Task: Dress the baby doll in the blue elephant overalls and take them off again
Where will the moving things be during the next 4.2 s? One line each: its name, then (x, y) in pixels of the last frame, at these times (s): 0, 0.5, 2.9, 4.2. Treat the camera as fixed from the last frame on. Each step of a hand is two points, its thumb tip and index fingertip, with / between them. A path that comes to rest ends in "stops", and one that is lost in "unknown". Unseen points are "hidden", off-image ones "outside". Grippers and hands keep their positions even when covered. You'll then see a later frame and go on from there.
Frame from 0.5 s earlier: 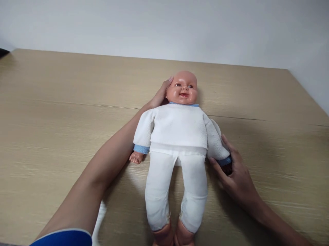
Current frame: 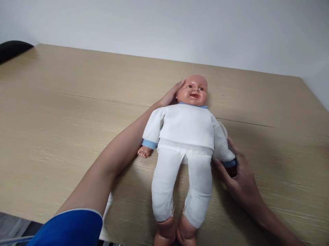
baby doll in white outfit: (187, 139) (185, 138) (171, 202) (171, 202)
left hand: (185, 74)/(197, 84) (187, 76)/(198, 88) (196, 229)/(193, 211) unknown

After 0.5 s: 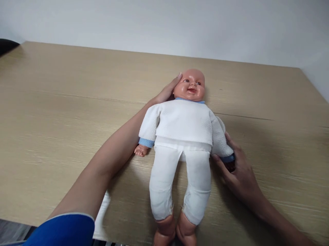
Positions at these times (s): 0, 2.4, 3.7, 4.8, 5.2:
baby doll in white outfit: (184, 135) (169, 201) stops
left hand: (183, 70)/(195, 83) (198, 224)/(194, 206) unknown

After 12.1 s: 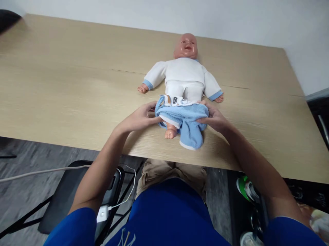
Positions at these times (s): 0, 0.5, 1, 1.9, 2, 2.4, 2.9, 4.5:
blue elephant overalls: (184, 118) (185, 123) (188, 119) (194, 118) (193, 118) (199, 117) (197, 115) (195, 130)
left hand: (168, 118)/(167, 113) (184, 118)/(179, 107) (198, 116)/(198, 100) (190, 119)/(193, 114) (194, 116)/(194, 109) (188, 123)/(185, 113) (185, 127)/(187, 117) (193, 129)/(197, 119)
right hand: (193, 123)/(191, 110) (193, 120)/(189, 118) (195, 123)/(193, 118) (207, 114)/(204, 107) (201, 123)/(200, 117) (213, 100)/(206, 109) (212, 106)/(202, 109) (187, 140)/(188, 124)

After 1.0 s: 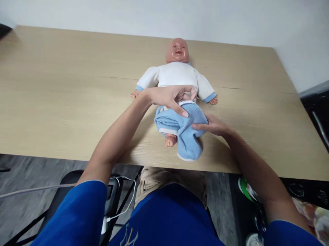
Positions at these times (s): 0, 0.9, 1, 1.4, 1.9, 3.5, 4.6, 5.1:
blue elephant overalls: (183, 124) (189, 122) (187, 122) (193, 121) (192, 119) (191, 134) (189, 127) (183, 127)
left hand: (192, 121)/(192, 104) (184, 123)/(188, 118) (188, 120)/(189, 113) (183, 129)/(179, 117) (179, 133)/(182, 122) (189, 133)/(193, 122) (185, 129)/(194, 119) (169, 128)/(168, 116)
right hand: (190, 127)/(188, 121) (201, 117)/(199, 110) (196, 128)/(195, 120) (206, 104)/(201, 112) (206, 109)/(197, 112) (183, 145)/(184, 128) (199, 133)/(207, 125) (201, 131)/(204, 125)

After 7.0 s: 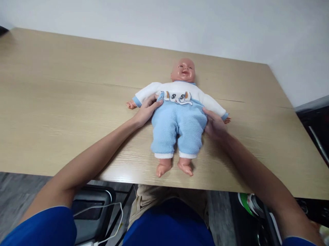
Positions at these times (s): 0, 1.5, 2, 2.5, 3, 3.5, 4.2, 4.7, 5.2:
left hand: (165, 100)/(162, 104) (162, 103)/(165, 107) (162, 106)/(165, 104) unknown
right hand: (199, 107)/(197, 110) (200, 110)/(201, 115) (202, 108)/(202, 114) (203, 110)/(198, 109) (199, 113)/(201, 115) (194, 122)/(194, 113) (203, 112)/(207, 114) (201, 106)/(206, 112) (169, 83)/(170, 83)

